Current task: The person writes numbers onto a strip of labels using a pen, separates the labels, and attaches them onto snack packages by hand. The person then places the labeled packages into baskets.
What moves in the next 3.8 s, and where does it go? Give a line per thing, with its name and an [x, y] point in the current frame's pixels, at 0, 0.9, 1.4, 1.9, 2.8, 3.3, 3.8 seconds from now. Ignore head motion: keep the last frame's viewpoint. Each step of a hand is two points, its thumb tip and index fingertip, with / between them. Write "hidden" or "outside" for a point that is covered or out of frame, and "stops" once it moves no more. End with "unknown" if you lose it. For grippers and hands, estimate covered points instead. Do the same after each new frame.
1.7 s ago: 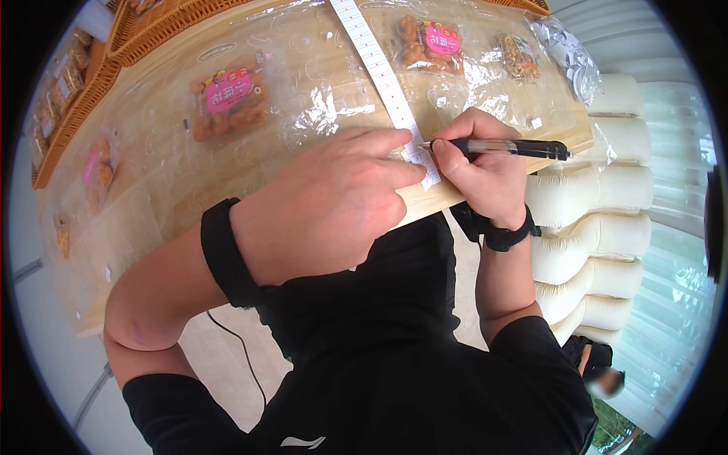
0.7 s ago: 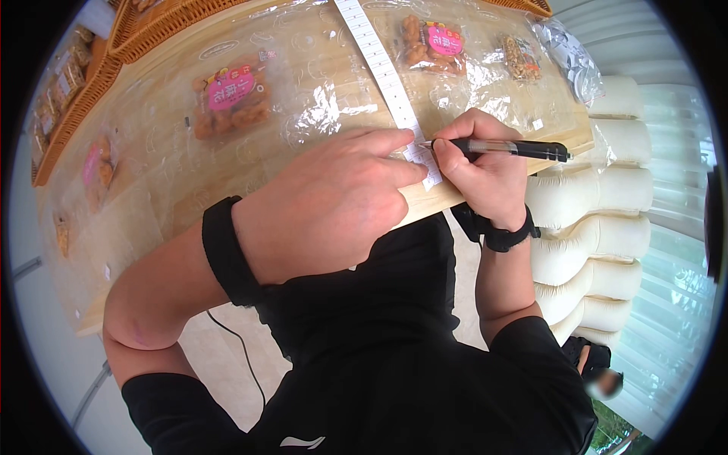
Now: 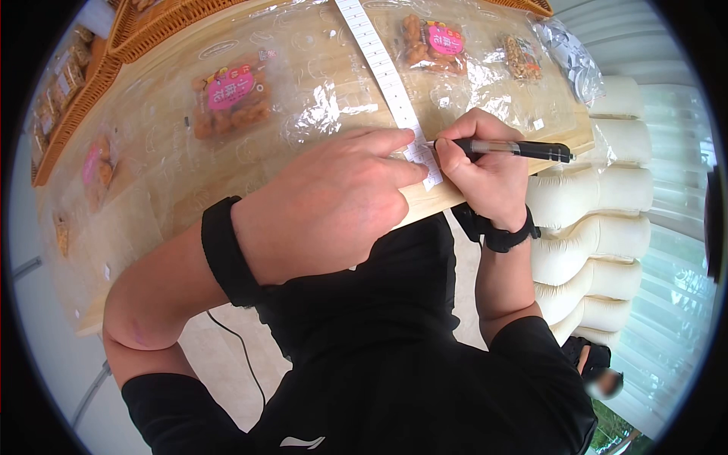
black and clear pen: [500, 147] [503, 147] [499, 148] [499, 148] [507, 147] [527, 170] [501, 155]
white label strip: [391, 89] [402, 98] [401, 97] [400, 98] [400, 97] [403, 97] [403, 102]
right hand: [441, 146]/[443, 147] [441, 145]/[446, 142] [438, 146]/[443, 144] [438, 145]/[440, 145] [448, 144]/[451, 144] [475, 144]/[477, 132] [441, 151]/[447, 147]

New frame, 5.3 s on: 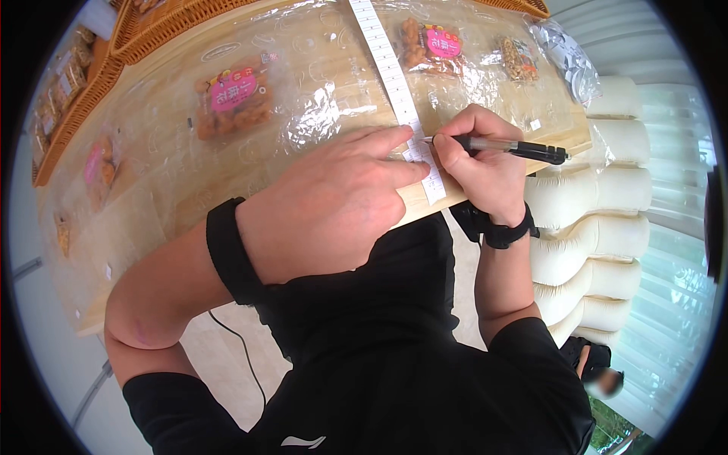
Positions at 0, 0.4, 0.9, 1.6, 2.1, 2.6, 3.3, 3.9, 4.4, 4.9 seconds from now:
black and clear pen: [497, 144] [501, 144] [494, 152] [489, 150] [488, 148] [490, 147] [511, 151] [492, 146] stops
right hand: [437, 141]/[442, 141] [439, 139]/[445, 141] [438, 148]/[443, 142] [430, 145]/[434, 145] [430, 144]/[434, 140] [432, 142]/[437, 141] [454, 139]/[459, 139] [435, 143]/[440, 142] [435, 139]/[438, 138] [434, 137]/[439, 136]

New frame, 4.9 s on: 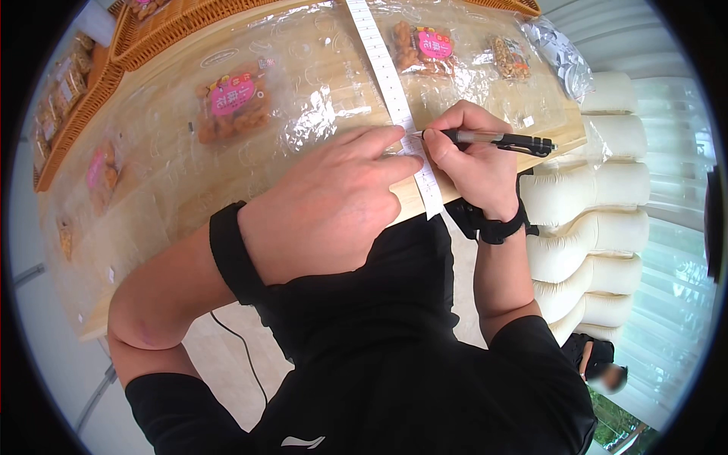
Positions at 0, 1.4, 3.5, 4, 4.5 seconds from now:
black and clear pen: [485, 138] [501, 141] [484, 140] stops
right hand: [426, 135]/[432, 133] [443, 135]/[450, 137] [426, 139]/[432, 137] [433, 136]/[437, 136] [433, 139]/[437, 137]

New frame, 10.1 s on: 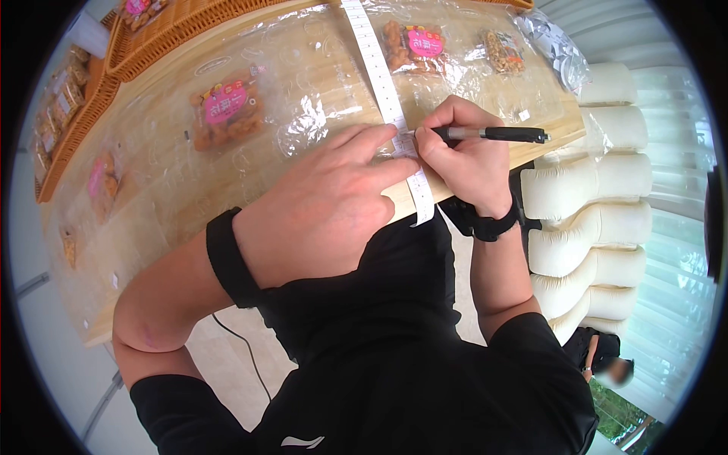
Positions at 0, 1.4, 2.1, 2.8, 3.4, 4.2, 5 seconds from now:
black and clear pen: [477, 133] [476, 134] [475, 137] [477, 135] [495, 132] [482, 136] [479, 137]
right hand: [422, 132]/[427, 133] [420, 134]/[425, 135] [422, 138]/[425, 138] [424, 137]/[428, 139] [439, 127]/[444, 127] [425, 137]/[433, 138] [424, 138]/[429, 138]

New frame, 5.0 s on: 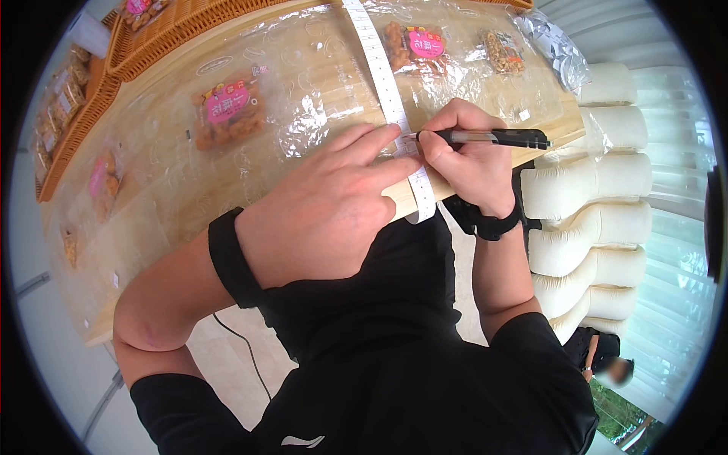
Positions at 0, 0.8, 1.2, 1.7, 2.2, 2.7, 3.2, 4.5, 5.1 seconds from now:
black and clear pen: [479, 136] [479, 141] [481, 136] [480, 136] [480, 139] [505, 140] [485, 133] [477, 136] [479, 138]
right hand: [424, 137]/[429, 137] [424, 140]/[431, 143] [426, 137]/[433, 140] [424, 138]/[431, 139] [423, 141]/[435, 143] [451, 130]/[454, 125] [429, 136]/[433, 132] [422, 137]/[424, 136] [425, 134]/[427, 134]

